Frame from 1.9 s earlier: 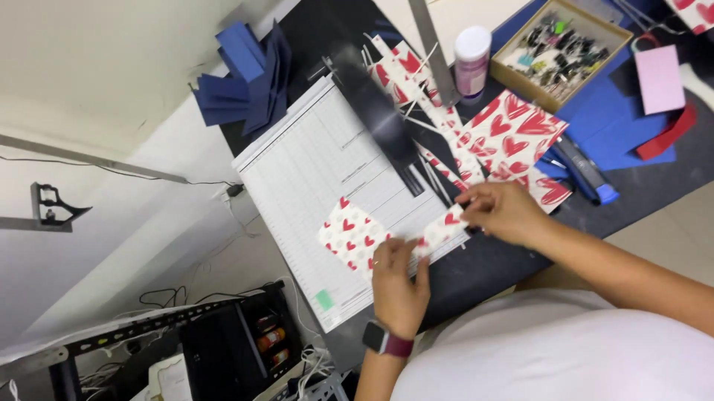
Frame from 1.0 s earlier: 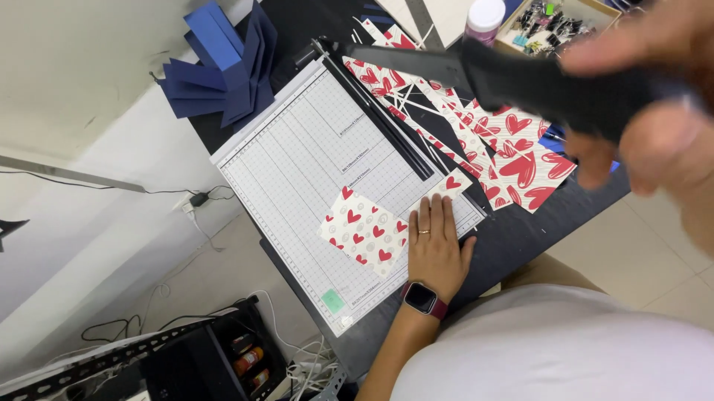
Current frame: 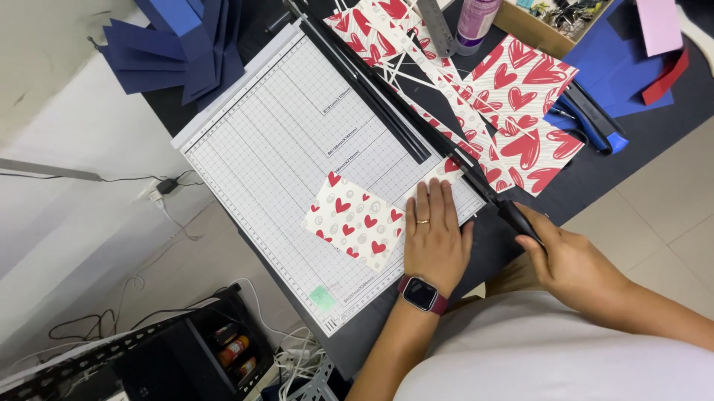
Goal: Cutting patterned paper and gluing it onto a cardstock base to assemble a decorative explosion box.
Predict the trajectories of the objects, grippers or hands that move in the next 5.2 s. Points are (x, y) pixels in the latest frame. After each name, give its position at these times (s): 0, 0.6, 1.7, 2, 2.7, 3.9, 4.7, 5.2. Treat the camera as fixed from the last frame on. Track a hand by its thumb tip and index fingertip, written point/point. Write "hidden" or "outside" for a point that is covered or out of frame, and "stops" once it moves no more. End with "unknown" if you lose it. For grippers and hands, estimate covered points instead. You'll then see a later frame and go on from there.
small heart-patterned paper strip: (437, 177) (437, 176) (441, 177) (470, 214) outside outside outside outside
paper trimmer blade arm with black handle: (437, 143) (441, 141) (464, 144) (185, 59) stops
left hand: (472, 219)/(446, 182) (475, 217)/(446, 180) (466, 215)/(451, 181) (476, 214)/(476, 217) outside outside outside outside
right hand: (523, 242)/(518, 206) (522, 239)/(519, 203) (548, 238)/(521, 175) (672, 167)/(621, 63) outside outside outside outside

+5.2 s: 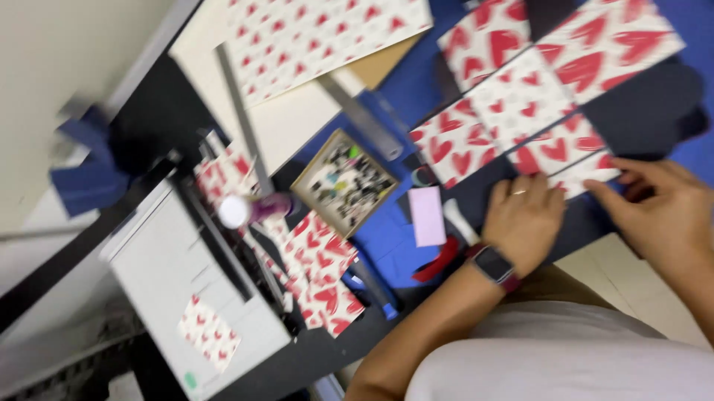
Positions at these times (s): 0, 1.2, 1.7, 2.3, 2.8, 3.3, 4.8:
small heart-patterned paper strip: (582, 175) (591, 191) (332, 264) (303, 232) (283, 210) (347, 290) (354, 285)
purple glue bottle: (254, 209) (254, 209) (254, 209) (278, 197) (301, 200) (431, 208) (400, 234)
left hand: (560, 207)/(553, 203) (577, 198)/(580, 173) (348, 282)/(318, 249) (318, 195)/(303, 187) (307, 203)/(276, 193) (327, 282)/(353, 259) (333, 278)/(363, 261)

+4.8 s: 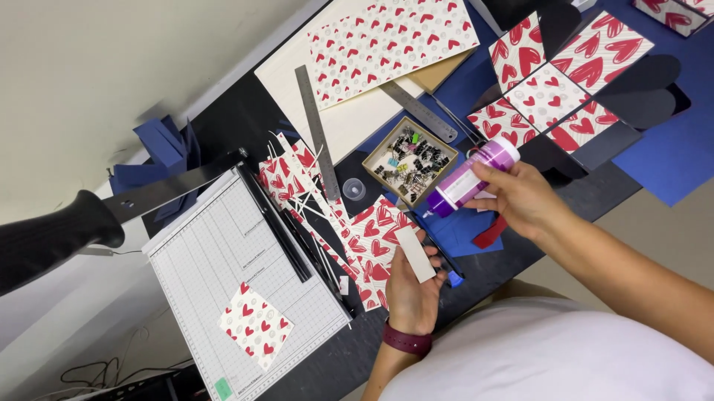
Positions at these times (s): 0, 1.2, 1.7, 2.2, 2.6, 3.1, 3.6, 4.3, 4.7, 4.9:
small heart-patterned paper strip: (415, 254) (435, 249) (433, 248) (429, 245) (425, 245) (425, 244) (421, 245) (428, 247) (427, 248) (433, 250)
purple glue bottle: (472, 178) (466, 184) (464, 191) (469, 205) (475, 213) (475, 219) (470, 224) (487, 225) (476, 228) (472, 218)
left hand: (396, 246)/(422, 232) (418, 248)/(423, 237) (416, 246)/(423, 237) (412, 244)/(421, 233) (408, 243)/(416, 233) (409, 242)/(418, 236) (410, 243)/(415, 245) (413, 245)/(419, 237) stops
right hand: (476, 166)/(470, 165) (468, 192)/(473, 163) (466, 200)/(472, 172) (472, 213)/(474, 186) (479, 221)/(479, 194) (480, 226)/(482, 200) (475, 233)/(477, 206) (488, 236)/(498, 211) (477, 235)/(486, 209) (472, 226)/(478, 195)

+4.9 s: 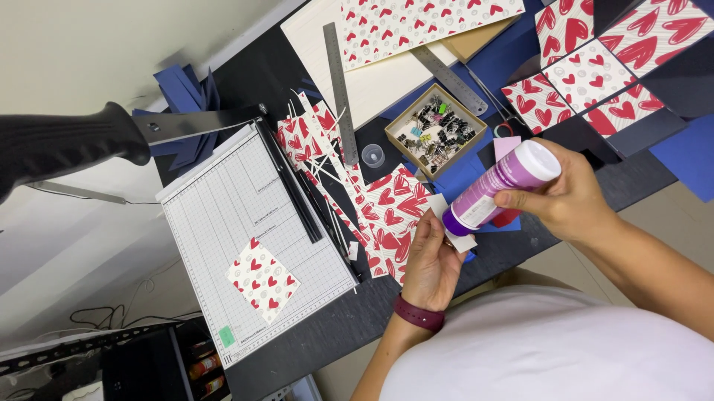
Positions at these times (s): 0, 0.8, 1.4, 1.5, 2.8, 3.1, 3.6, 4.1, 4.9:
small heart-patterned paper strip: (450, 223) (459, 228) (457, 224) (456, 224) (450, 223) (450, 223) (410, 237) (394, 241) (512, 195)
purple glue bottle: (501, 187) (489, 157) (498, 153) (500, 153) (503, 183) (510, 182) (371, 128) (360, 135) (362, 137)
left hand: (434, 218)/(436, 213) (441, 221)/(446, 208) (439, 221)/(444, 204) (439, 221)/(444, 204) (433, 219)/(436, 207) (433, 220)/(437, 207) (391, 235)/(399, 227) (379, 239)/(384, 228) (516, 203)/(507, 159)
right hand: (497, 199)/(506, 169) (481, 168)/(497, 141) (489, 164)/(505, 135) (490, 165)/(506, 136) (495, 194)/(505, 163) (506, 189)/(515, 163) (362, 139)/(379, 115) (356, 154)/(367, 125) (529, 211)/(516, 183)

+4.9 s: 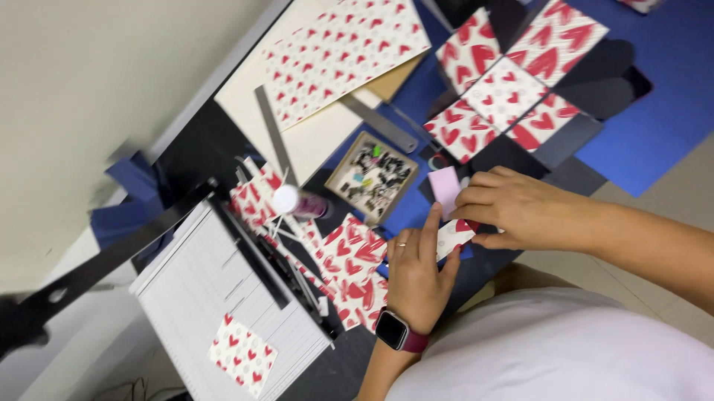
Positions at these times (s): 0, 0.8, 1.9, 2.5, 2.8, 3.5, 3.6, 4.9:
small heart-patterned paper strip: (452, 236) (558, 139) (563, 149) stops
left hand: (456, 245)/(435, 207) (551, 206)/(545, 182) (565, 202)/(543, 165) (565, 202)/(542, 166) (565, 202)/(542, 166) (565, 202)/(542, 166) (565, 202)/(542, 166) (564, 203)/(548, 166)
right hand: (474, 246)/(457, 220) (597, 132)/(568, 117) (594, 145)/(568, 132) (591, 145)/(569, 132) (585, 129)/(569, 127) (582, 134)/(570, 129) (581, 134)/(570, 129) (573, 175)/(576, 126)

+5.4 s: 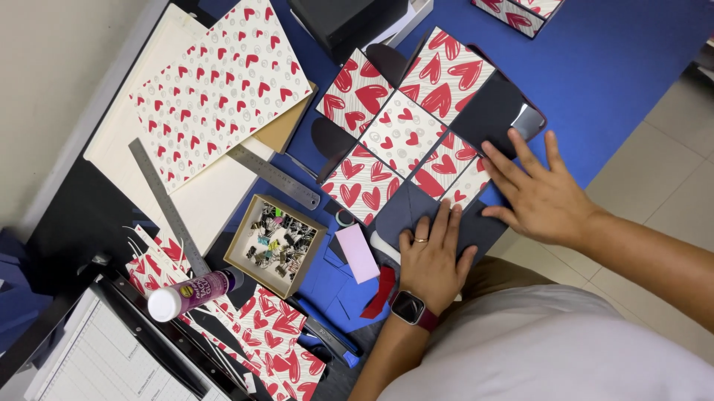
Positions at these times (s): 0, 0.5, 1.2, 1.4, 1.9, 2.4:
small heart-patterned paper strip: (467, 185) (464, 188) (469, 187) (471, 186) (467, 193) (469, 214)
black explosion box base with heart panels: (403, 134) (403, 134) (403, 134) (412, 126) (410, 131) (392, 150)
left hand: (475, 246)/(457, 206) (476, 248)/(453, 210) (412, 238)/(371, 202) (402, 224)/(397, 212) (419, 205)/(335, 168) (345, 230)/(367, 202)
right hand: (479, 217)/(481, 162) (467, 218)/(466, 165) (508, 125)/(539, 72) (479, 141)/(487, 106) (500, 126)/(496, 131) (513, 130)/(497, 116)

